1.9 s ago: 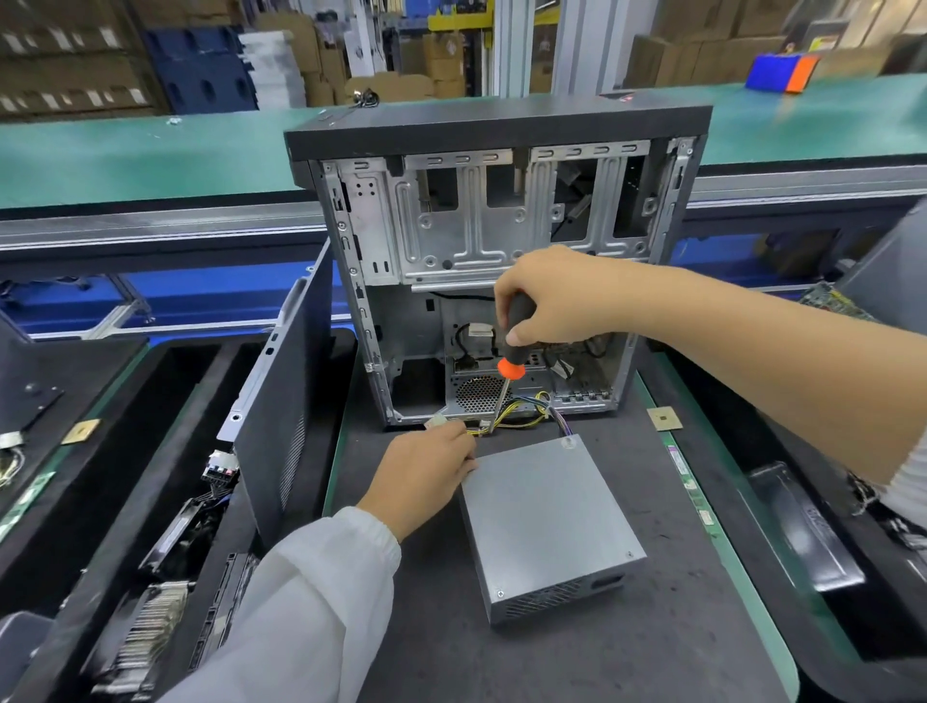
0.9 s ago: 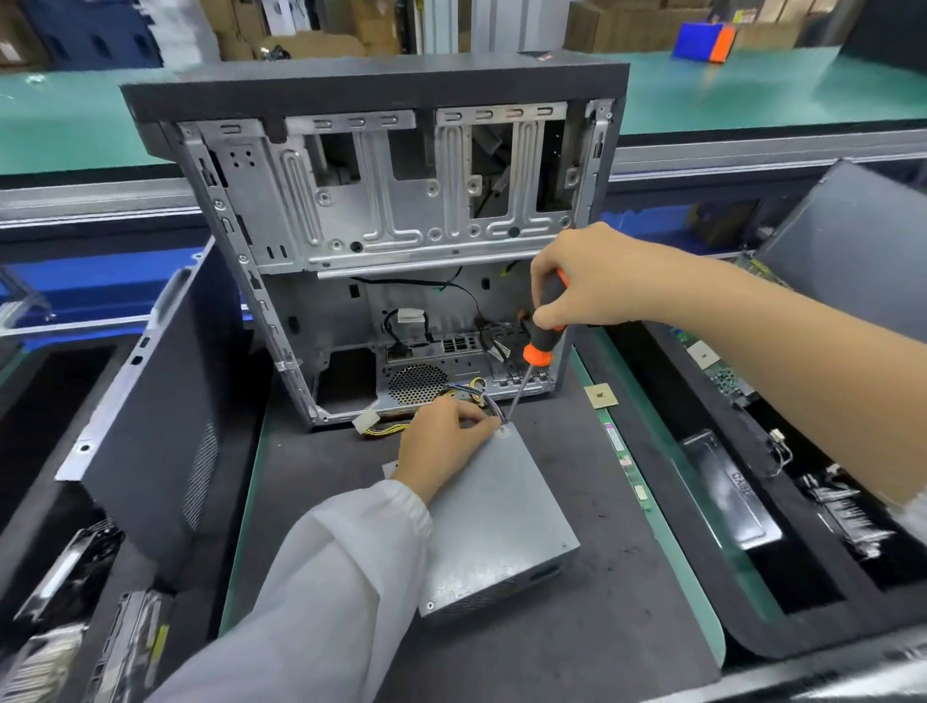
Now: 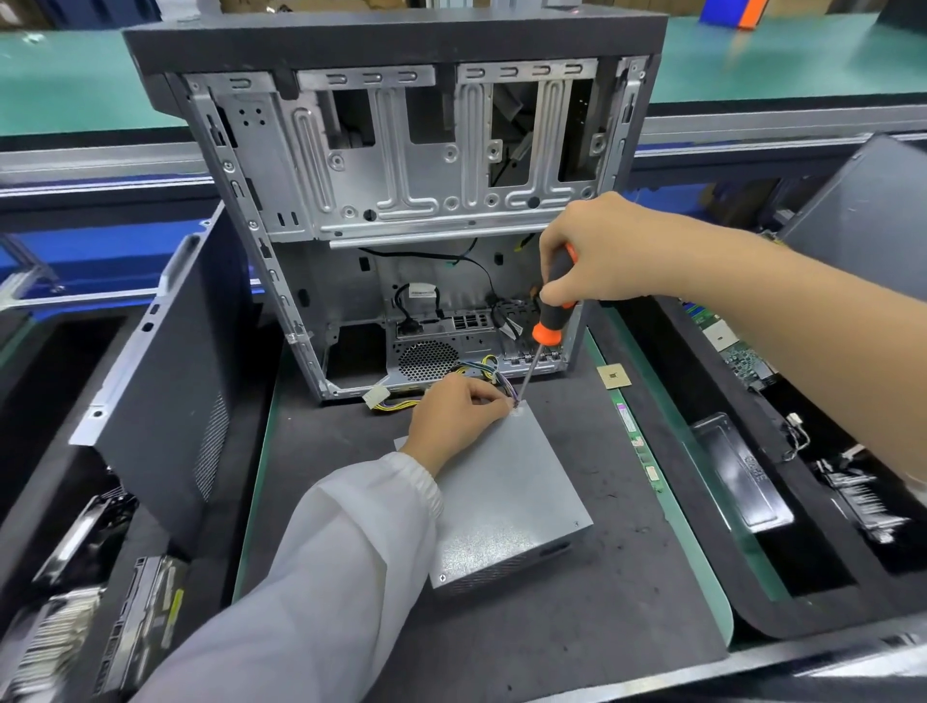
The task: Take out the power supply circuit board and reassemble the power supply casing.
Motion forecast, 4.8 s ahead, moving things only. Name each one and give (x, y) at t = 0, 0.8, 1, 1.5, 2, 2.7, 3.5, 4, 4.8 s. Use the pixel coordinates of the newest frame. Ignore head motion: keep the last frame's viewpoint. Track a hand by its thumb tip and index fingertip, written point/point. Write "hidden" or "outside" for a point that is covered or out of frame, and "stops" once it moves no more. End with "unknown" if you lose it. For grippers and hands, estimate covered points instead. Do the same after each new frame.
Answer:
orange and black screwdriver: (549, 328) (535, 329) (540, 329) (539, 323) (538, 325) (525, 325) (530, 323) stops
left hand: (509, 400)/(514, 405) (496, 408)/(519, 397) (498, 408)/(522, 395) (524, 369)/(533, 360) (531, 358)/(539, 340) (533, 350)/(542, 349) (535, 348)/(542, 352) (535, 349)/(539, 342) (543, 343)/(545, 342)
right hand: (536, 294)/(547, 288) (509, 310)/(526, 290) (552, 319)/(528, 309) (513, 318)/(530, 290) (522, 299)/(528, 293) (529, 310)/(493, 293) (523, 278)/(527, 276) (533, 281)/(517, 269) (528, 276)/(529, 265)

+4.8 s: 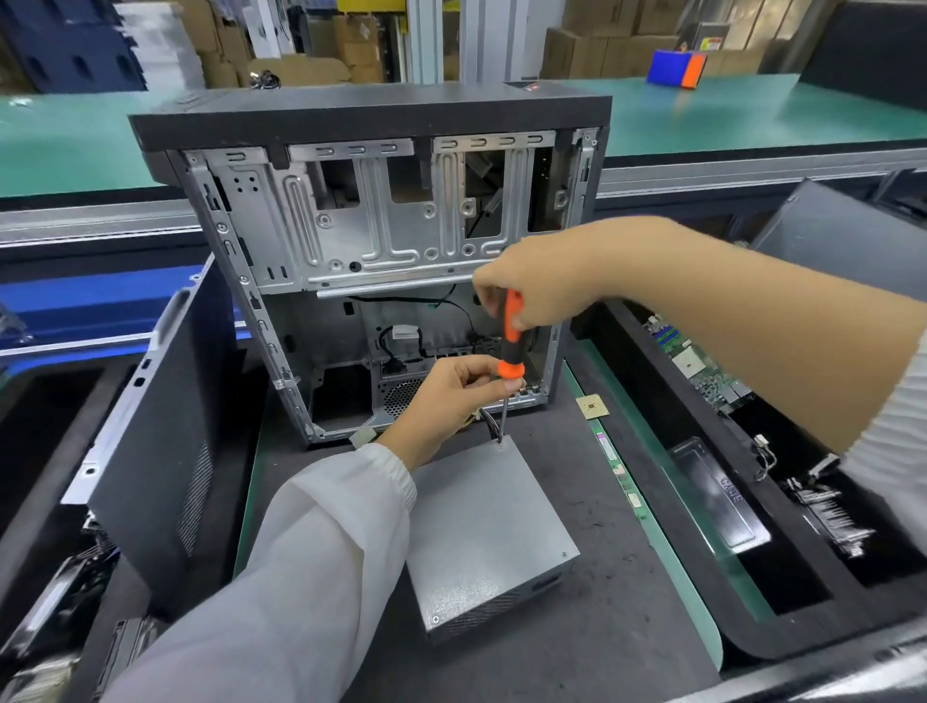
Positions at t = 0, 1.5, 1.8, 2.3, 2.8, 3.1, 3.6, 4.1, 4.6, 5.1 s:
orange and black screwdriver: (511, 359) (507, 362) (503, 361) (514, 362) (505, 361) (512, 358) (528, 334) (542, 394) (638, 475) (621, 491)
left hand: (523, 380)/(524, 378) (524, 386)/(525, 385) (527, 384)/(530, 379) (529, 384)/(527, 386) (526, 400)/(526, 391) (494, 450)/(499, 436) (492, 426)/(486, 430) (479, 452)/(484, 462) (560, 533)/(561, 530) (555, 534)/(563, 533)
right hand: (505, 320)/(506, 309) (474, 329)/(540, 307) (466, 351)/(507, 301) (478, 328)/(513, 306) (476, 322)/(504, 312) (493, 318)/(515, 310) (519, 295)/(548, 296) (540, 341)/(571, 354) (637, 408)/(685, 434) (600, 434)/(650, 441)

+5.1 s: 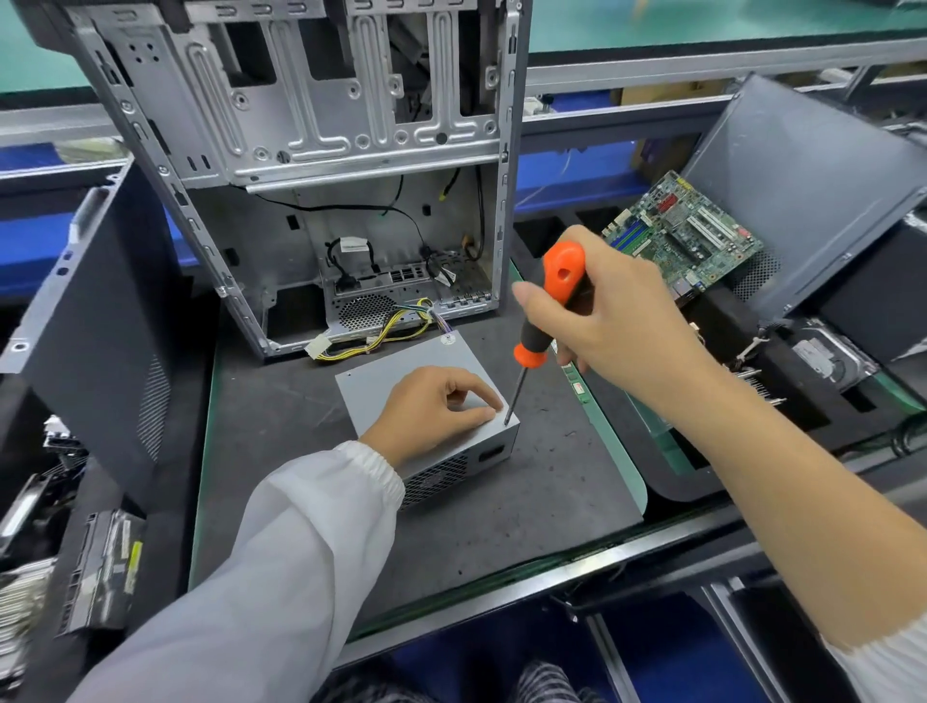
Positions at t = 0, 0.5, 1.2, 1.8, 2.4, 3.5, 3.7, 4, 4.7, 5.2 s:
orange and black screwdriver: (537, 336) (515, 348) (518, 348) (517, 341) (521, 338) (517, 337) (510, 337) (518, 337) stops
left hand: (496, 406)/(503, 404) (531, 397)/(544, 386) (524, 391)/(536, 380) (518, 380)/(527, 362) (527, 375)/(533, 369) (529, 370)/(538, 371) (527, 367)/(536, 366) (527, 369)/(536, 368) (533, 370)/(542, 368) (529, 367)/(535, 364)
right hand: (516, 284)/(563, 290) (502, 336)/(503, 308) (515, 337)/(475, 318) (478, 336)/(506, 295) (467, 299)/(548, 283) (478, 275)/(523, 267) (491, 342)/(475, 290) (515, 299)/(499, 287) (476, 298)/(530, 277) (518, 309)/(485, 288)

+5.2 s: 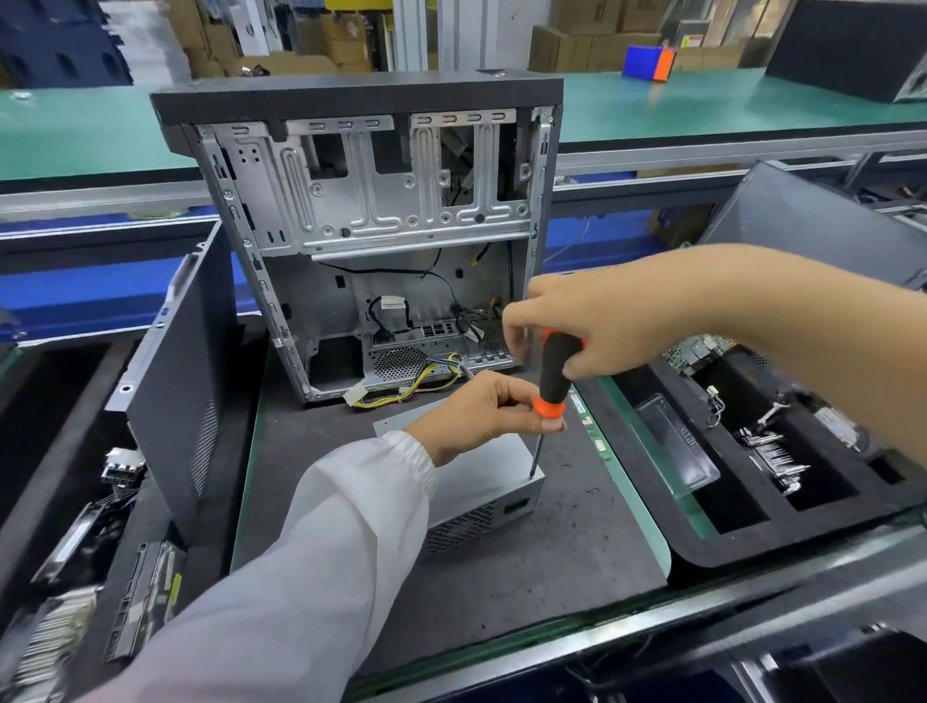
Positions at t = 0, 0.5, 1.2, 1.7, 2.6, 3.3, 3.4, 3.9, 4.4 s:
orange and black screwdriver: (550, 397) (549, 393) (559, 398) (549, 365) (418, 420) (422, 450) stops
left hand: (556, 424)/(562, 422) (561, 426)/(563, 426) (562, 431)/(557, 426) (524, 465)/(519, 464) (409, 500)/(386, 528) (417, 513)/(399, 534) stops
right hand: (550, 373)/(520, 352) (520, 386)/(525, 332) (564, 390)/(542, 375) (551, 350)/(536, 337) (400, 391)/(417, 364) (395, 423)/(411, 389) stops

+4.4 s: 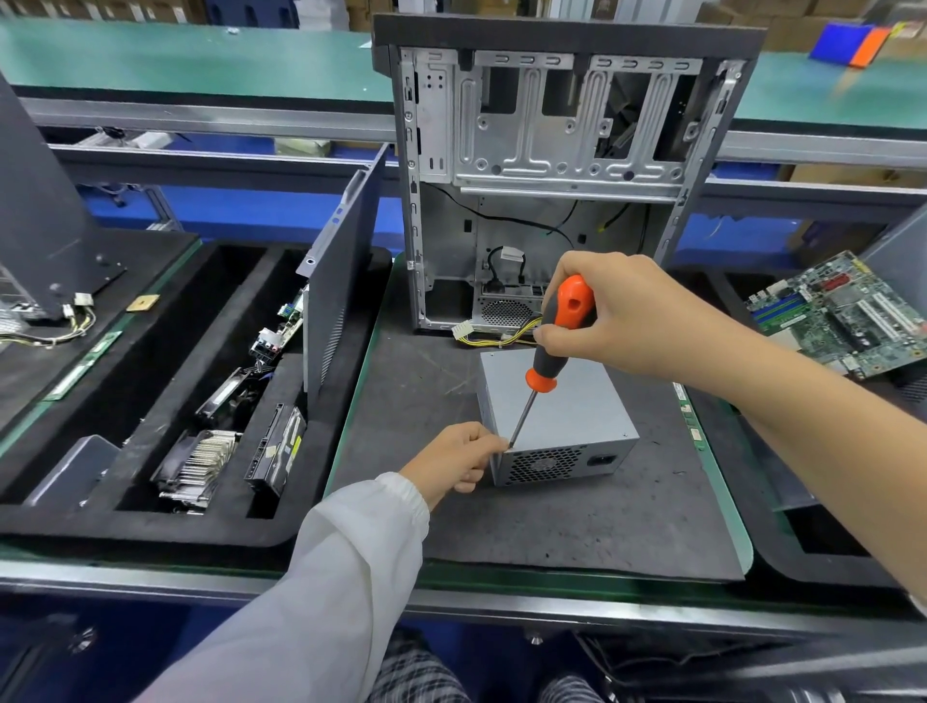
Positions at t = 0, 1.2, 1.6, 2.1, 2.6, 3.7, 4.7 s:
orange and black screwdriver: (546, 364) (536, 366) (538, 369) (529, 366) (527, 364) (539, 375) (550, 374)
left hand: (505, 439)/(492, 452) (490, 399)/(510, 409) (545, 389)/(559, 370) (534, 378)/(547, 351) (545, 381)/(549, 367) (549, 392)/(567, 373) (554, 395)/(563, 364)
right hand: (528, 334)/(549, 308) (513, 351)/(531, 319) (581, 320)/(535, 376) (512, 332)/(519, 334) (505, 323)/(528, 322) (520, 344)/(547, 344) (546, 312)/(582, 320)

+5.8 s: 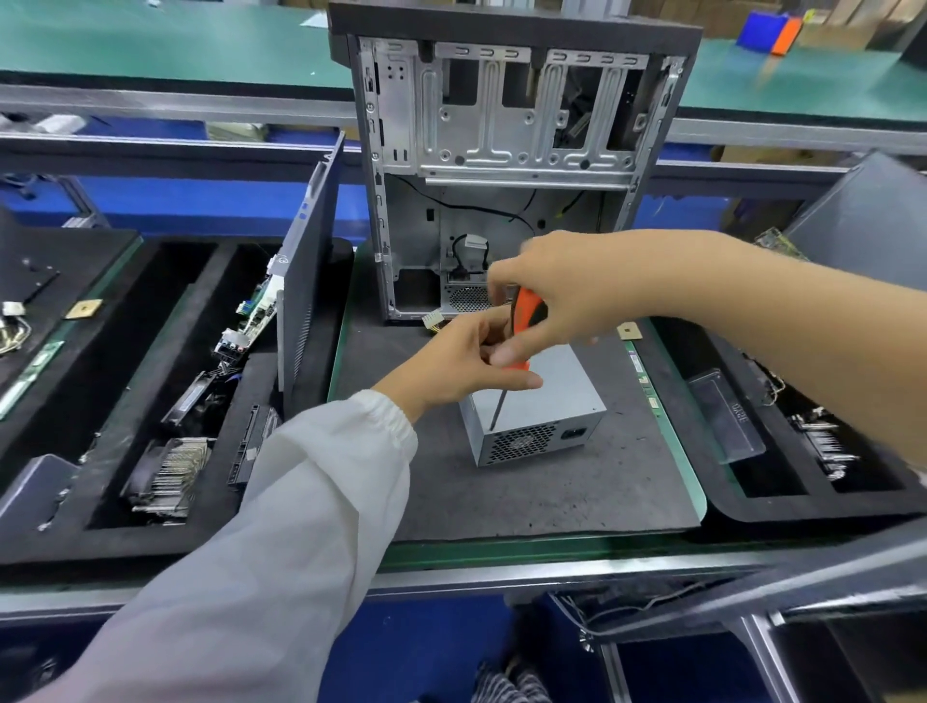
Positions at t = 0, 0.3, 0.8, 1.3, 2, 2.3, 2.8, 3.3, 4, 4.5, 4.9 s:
orange and black screwdriver: (516, 352) (521, 354) (521, 352) (514, 349) (511, 347) (511, 354) (508, 351) (297, 343) (196, 351) (202, 357) (243, 349)
left hand: (538, 383)/(521, 354) (531, 365)/(544, 350) (529, 363)/(544, 346) (531, 362)/(544, 341) (532, 376)/(517, 351) (525, 372)/(537, 355) (523, 366)/(520, 353) (274, 343)/(283, 343) (268, 428)/(270, 414) (295, 432)/(291, 427) (304, 430)/(287, 426)
right hand: (494, 351)/(516, 315) (517, 327)/(513, 325) (525, 326)/(512, 319) (513, 329)/(503, 318) (483, 340)/(519, 311) (522, 331)/(498, 329) (533, 337)/(507, 324) (269, 314)/(282, 285) (118, 328)/(190, 303) (141, 342)/(191, 330) (250, 330)/(221, 304)

